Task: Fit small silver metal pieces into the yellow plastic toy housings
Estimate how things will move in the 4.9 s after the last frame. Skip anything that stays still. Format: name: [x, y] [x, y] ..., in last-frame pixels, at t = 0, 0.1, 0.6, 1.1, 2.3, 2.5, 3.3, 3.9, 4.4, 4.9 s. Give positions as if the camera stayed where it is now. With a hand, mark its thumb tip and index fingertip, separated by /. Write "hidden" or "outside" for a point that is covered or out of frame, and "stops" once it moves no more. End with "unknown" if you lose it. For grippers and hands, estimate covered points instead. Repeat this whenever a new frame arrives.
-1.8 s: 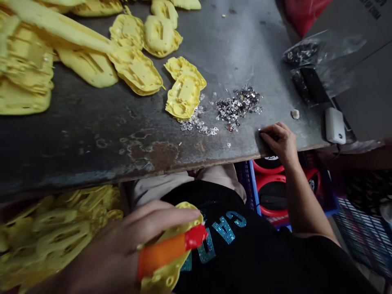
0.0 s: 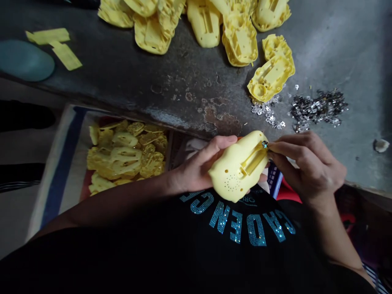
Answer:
yellow plastic toy housing: [239, 167] [239, 168] [238, 170] [238, 171] [241, 174] [240, 173] [239, 173] [239, 173] [240, 178] [214, 161]
small silver metal piece: [265, 145] [264, 146] [269, 151] [267, 151] [264, 155] [265, 152] [265, 156] [257, 150] hidden hidden
left hand: [239, 135]/[270, 149] [239, 135]/[270, 149] [237, 143]/[271, 148] [235, 141]/[270, 149] [242, 149]/[260, 146] [240, 142]/[263, 144] [239, 141]/[260, 144] [240, 147]/[259, 139] [238, 153]/[258, 141] [206, 149]/[232, 121]
right hand: [271, 154]/[264, 148] [271, 156]/[263, 149] [270, 157]/[267, 149] [270, 160]/[267, 148] [267, 158]/[268, 160] [271, 157]/[265, 155] [277, 162]/[267, 159] [270, 159]/[260, 155] [268, 162]/[257, 153] [249, 147]/[233, 142]

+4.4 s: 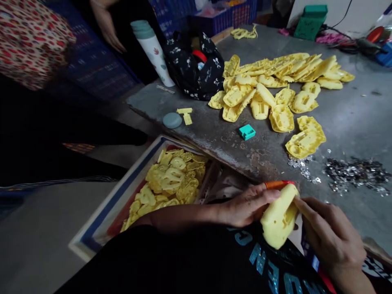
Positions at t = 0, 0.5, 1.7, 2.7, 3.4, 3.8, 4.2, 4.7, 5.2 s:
yellow plastic toy housing: [280, 216] [261, 195] [281, 221] [299, 235] [294, 207] [300, 208] [298, 206] [292, 207] [295, 208]
small silver metal piece: hidden hidden hidden [328, 226] hidden hidden hidden [305, 192] [307, 196]
left hand: [282, 193]/[296, 188] [261, 183]/[275, 168] [292, 207]/[299, 196] [312, 210]/[320, 216] [297, 209]/[295, 184] [304, 214]/[299, 179] [300, 209]/[299, 177] [294, 200]/[297, 182] [297, 219]/[297, 178]
right hand: [305, 213]/[295, 199] [287, 192]/[274, 184] [299, 211]/[301, 203] [328, 234]/[330, 225] [303, 195]/[299, 198] [307, 192]/[306, 203] [306, 191]/[307, 202] [307, 194]/[308, 202] [301, 196]/[303, 196]

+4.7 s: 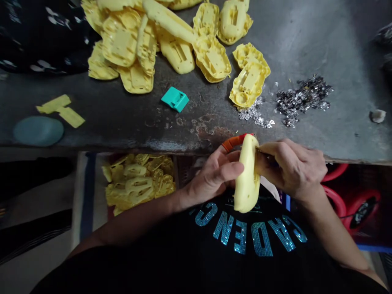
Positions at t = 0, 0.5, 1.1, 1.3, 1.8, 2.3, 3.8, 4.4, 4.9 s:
yellow plastic toy housing: [247, 173] [251, 172] [254, 180] [245, 175] [241, 173] [246, 174] [246, 165] [245, 170] [240, 172]
small silver metal piece: [258, 149] [261, 152] [265, 155] [266, 157] [265, 150] [264, 151] [256, 150] [275, 148] [292, 145]
left hand: [244, 169]/[248, 140] [254, 185]/[246, 137] [257, 184]/[252, 143] [239, 162]/[253, 145] [229, 149]/[260, 152] [234, 160]/[248, 145] [247, 193]/[240, 141] [245, 186]/[239, 146] [245, 176]/[230, 145]
right hand: [260, 149]/[262, 158] [256, 154]/[258, 153] [264, 157]/[265, 163] [268, 156]/[272, 161] [269, 155]/[267, 154] [268, 157]/[268, 156] [254, 157]/[259, 156] [252, 151]/[256, 154] [280, 145]/[278, 147]

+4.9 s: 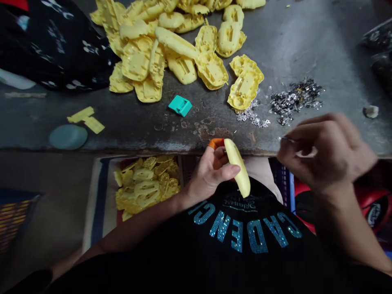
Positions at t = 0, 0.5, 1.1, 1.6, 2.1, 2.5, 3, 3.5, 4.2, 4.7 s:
yellow plastic toy housing: [237, 167] [226, 162] [222, 160] [230, 156] [225, 127] [228, 133] [227, 127] [227, 127] [230, 130] [232, 132]
small silver metal piece: [282, 140] hidden hidden [266, 142] [262, 140] [258, 140] [251, 144] [251, 144] [253, 133] [241, 124]
left hand: [240, 168]/[228, 144] [215, 140]/[237, 142] [209, 141]/[232, 139] [225, 139]/[235, 128] [231, 118]/[237, 109] [227, 116]/[233, 108] [248, 147]/[252, 136] [255, 139]/[246, 142] unknown
right hand: [271, 140]/[270, 142] [269, 140]/[271, 141] [271, 139]/[271, 135] [267, 145]/[269, 144] [265, 146]/[267, 144] [263, 144]/[263, 141] [254, 148]/[253, 146] [255, 146]/[255, 147] [257, 137]/[254, 135] [248, 131]/[243, 128]

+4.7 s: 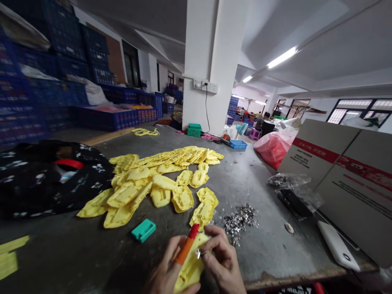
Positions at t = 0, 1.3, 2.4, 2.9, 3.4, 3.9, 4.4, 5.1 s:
yellow plastic toy housing: [192, 263] outside outside outside outside outside outside outside
small silver metal piece: [199, 253] [212, 290] outside outside outside outside outside outside
left hand: [187, 282]/[196, 242] [196, 272]/outside [207, 284]/outside [224, 288]/outside [228, 293]/outside [217, 289]/outside [215, 286]/outside [210, 285]/outside
right hand: [203, 261]/[201, 257] outside outside outside outside outside outside outside

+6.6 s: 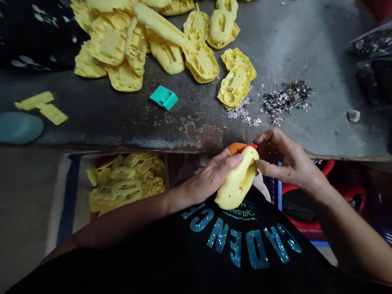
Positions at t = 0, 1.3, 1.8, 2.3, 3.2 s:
yellow plastic toy housing: [237, 178] [263, 184] [268, 192] [265, 186] [230, 145]
left hand: [247, 152]/[252, 155] [276, 231]/[276, 166] [272, 235]/[274, 176] [272, 231]/[275, 176] [213, 146]/[236, 119]
right hand: [250, 166]/[257, 149] [274, 177]/[280, 160] [279, 187]/[288, 168] [275, 186]/[283, 168] [272, 138]/[268, 138]

